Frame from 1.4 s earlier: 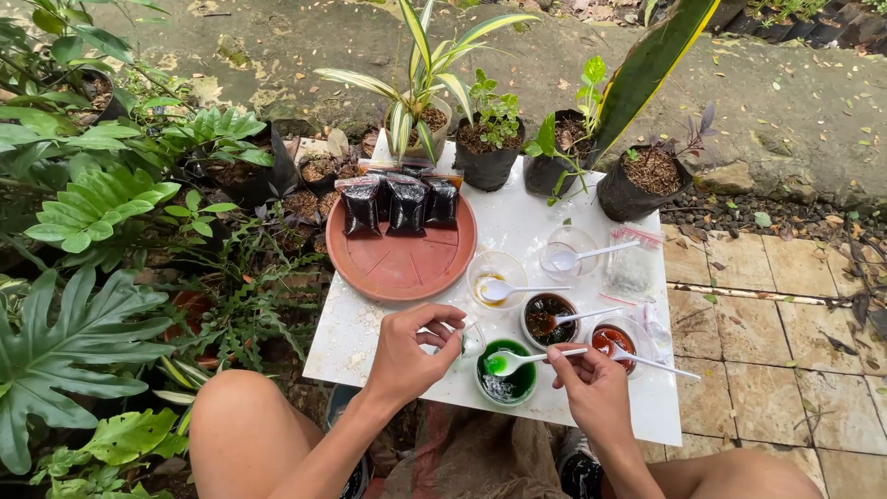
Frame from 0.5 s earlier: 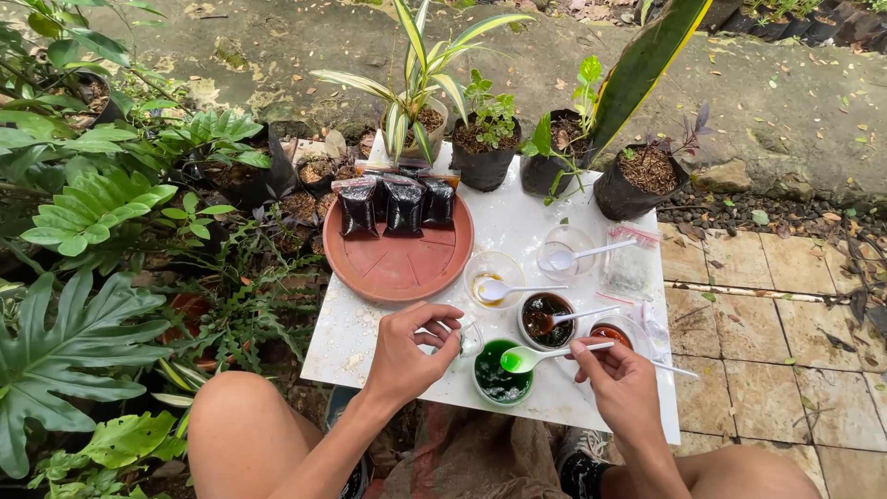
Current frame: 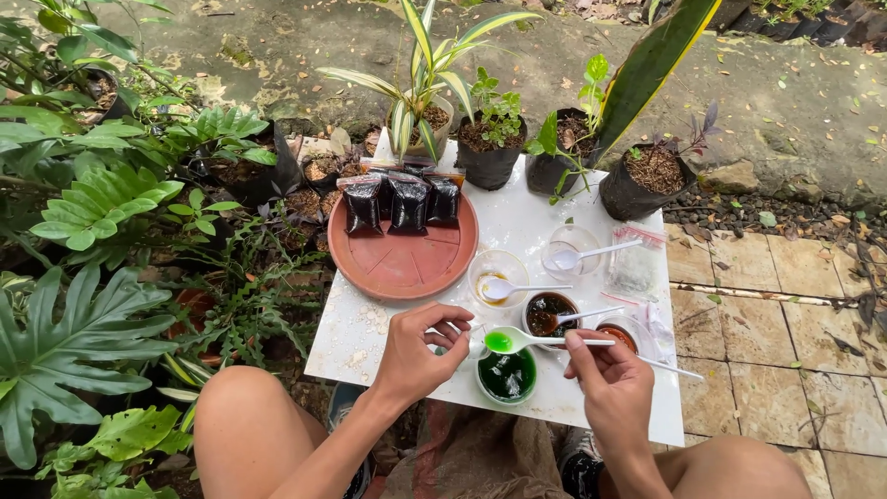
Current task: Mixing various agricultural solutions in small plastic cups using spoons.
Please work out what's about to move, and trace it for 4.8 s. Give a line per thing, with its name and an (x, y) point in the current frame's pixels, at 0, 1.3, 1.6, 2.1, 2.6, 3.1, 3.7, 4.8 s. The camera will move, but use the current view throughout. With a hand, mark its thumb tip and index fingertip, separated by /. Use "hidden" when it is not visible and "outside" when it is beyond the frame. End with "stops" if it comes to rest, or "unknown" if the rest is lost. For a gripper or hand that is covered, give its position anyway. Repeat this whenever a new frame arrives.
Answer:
white plastic spoon: (543, 341) (487, 352) (484, 348) (526, 343) (546, 357) (537, 361) (549, 358) (543, 340)
left hand: (469, 335)/(475, 319) (460, 339)/(469, 322) (458, 340)/(467, 321) (451, 336)/(459, 314) (456, 337)/(465, 317) (460, 338)/(466, 319) (459, 335)/(467, 317) (455, 331)/(461, 313)
right hand: (570, 341)/(565, 335) (514, 378)/(495, 366) (502, 374)/(493, 360) (547, 358)/(542, 347) (565, 353)/(561, 351) (550, 354)/(546, 355) (567, 350)/(566, 349) (567, 352)/(565, 340)

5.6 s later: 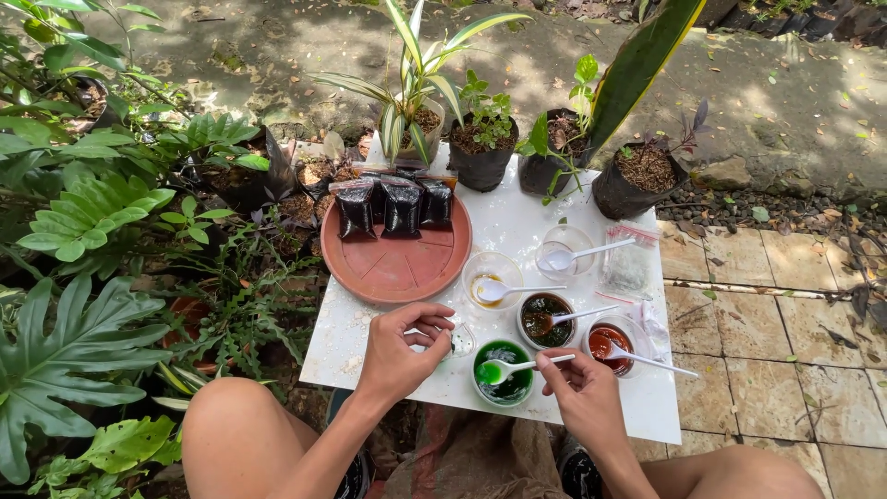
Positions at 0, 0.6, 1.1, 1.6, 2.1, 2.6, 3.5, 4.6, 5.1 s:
white plastic spoon: (527, 366) (544, 357) (553, 340) (521, 347) (534, 357) (533, 364) (548, 345) (544, 355) (530, 363)
right hand: (538, 359)/(534, 358) (561, 350)/(559, 350) (581, 339)/(578, 332) (539, 362)/(536, 346) (553, 356)/(551, 349) (544, 358)/(541, 357) (575, 341)/(571, 338) (563, 352)/(562, 346) (540, 357)/(537, 356)

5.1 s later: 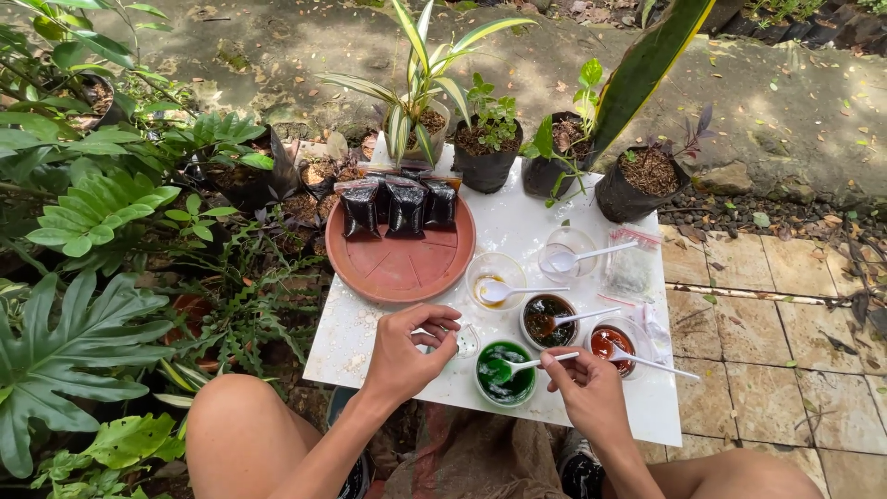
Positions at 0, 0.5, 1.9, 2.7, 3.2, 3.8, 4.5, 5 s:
white plastic spoon: (532, 363) (546, 356) (556, 337) (539, 367) (542, 360) (542, 358) (553, 350) (511, 349)
left hand: (456, 335)/(462, 318) (456, 334)/(463, 317) (452, 335)/(462, 316) (448, 337)/(460, 313) (442, 334)/(451, 303) (438, 335)/(444, 312) (453, 338)/(456, 314) (452, 336)/(456, 315)
right hand: (542, 357)/(539, 357) (564, 348)/(563, 348) (579, 339)/(577, 333) (552, 360)/(546, 360) (553, 354)/(548, 357) (550, 352)/(546, 355) (575, 344)/(572, 340) (525, 362)/(521, 347)

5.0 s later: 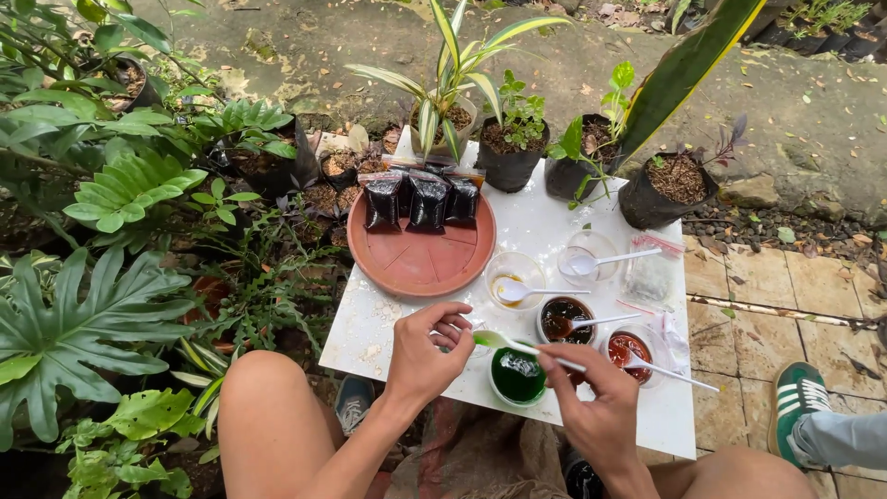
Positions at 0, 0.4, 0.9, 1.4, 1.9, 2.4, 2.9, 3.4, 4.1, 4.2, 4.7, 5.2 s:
white plastic spoon: (528, 349) (559, 340) (564, 354) (554, 362) (551, 361) (539, 365) (539, 362) (550, 363) (555, 364) (558, 363) (576, 355) (543, 351)
right hand: (542, 363)/(539, 347) (581, 351)/(581, 342) (586, 352)/(584, 347) (566, 356)/(562, 357) (555, 355)/(552, 356) (542, 358)/(541, 360) (539, 354)/(539, 353) (554, 360)/(551, 359) (561, 359)/(557, 361) (567, 358)/(561, 359) (600, 350)/(596, 347) (560, 364)/(557, 350)

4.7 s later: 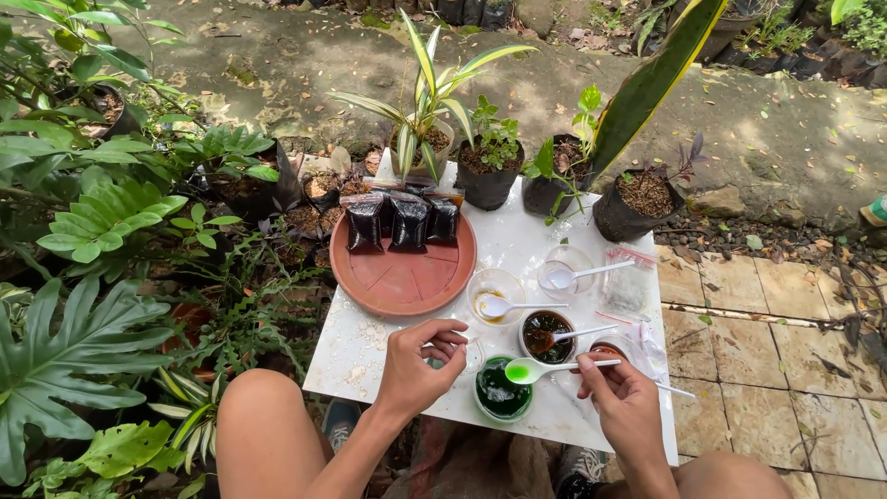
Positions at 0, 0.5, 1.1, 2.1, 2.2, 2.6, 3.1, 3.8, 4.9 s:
white plastic spoon: (559, 367) (525, 364) (566, 352) (541, 371) (538, 373) (534, 377) (540, 374) (552, 367) (556, 367)
small clear zip bag: (467, 352) (467, 353) (463, 352) (468, 357) (468, 357) (470, 359) (472, 362) stops
right hand: (581, 361)/(578, 358) (542, 376)/(539, 363) (589, 361)/(587, 351) (559, 371)/(556, 365) (556, 372)/(552, 368) (545, 373)/(542, 372) (556, 370)/(553, 369) (579, 369)/(574, 361) (579, 366)/(576, 359)

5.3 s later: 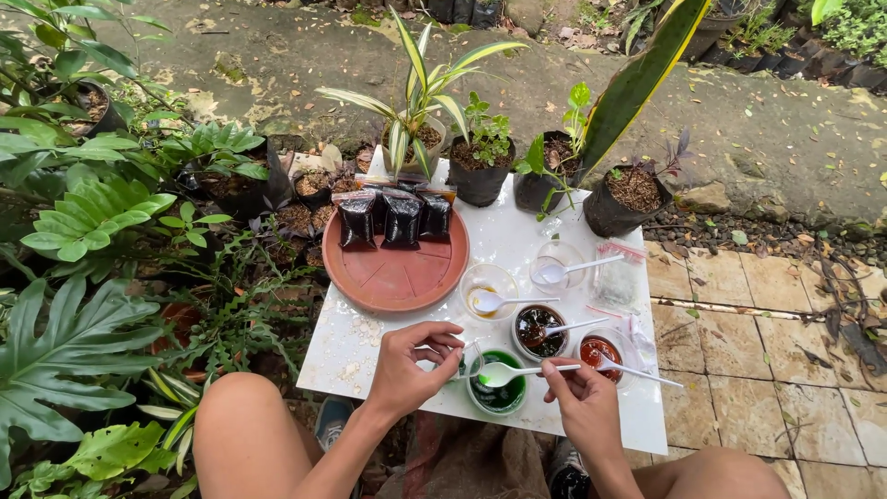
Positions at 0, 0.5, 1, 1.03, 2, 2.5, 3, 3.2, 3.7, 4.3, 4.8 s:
white plastic spoon: (527, 370) (532, 371) (553, 366) (555, 366) (556, 355) (531, 373) (528, 373) (525, 372) (525, 373) (531, 370) (552, 361)
left hand: (461, 352)/(464, 334) (463, 352)/(465, 333) (467, 353)/(469, 334) (468, 353)/(470, 334) (462, 350)/(463, 332) (466, 353)/(468, 335) (475, 362)/(481, 352) (476, 359)/(485, 350) (468, 352)/(475, 341) stops
right hand: (544, 368)/(541, 363) (542, 366)/(538, 365) (576, 361)/(574, 355) (578, 361)/(575, 355) (579, 361)/(576, 353) (548, 370)/(545, 368) (537, 369)/(534, 368) (535, 368)/(533, 366) (534, 368)/(531, 366) (547, 366)/(544, 364) (576, 358)/(574, 353)

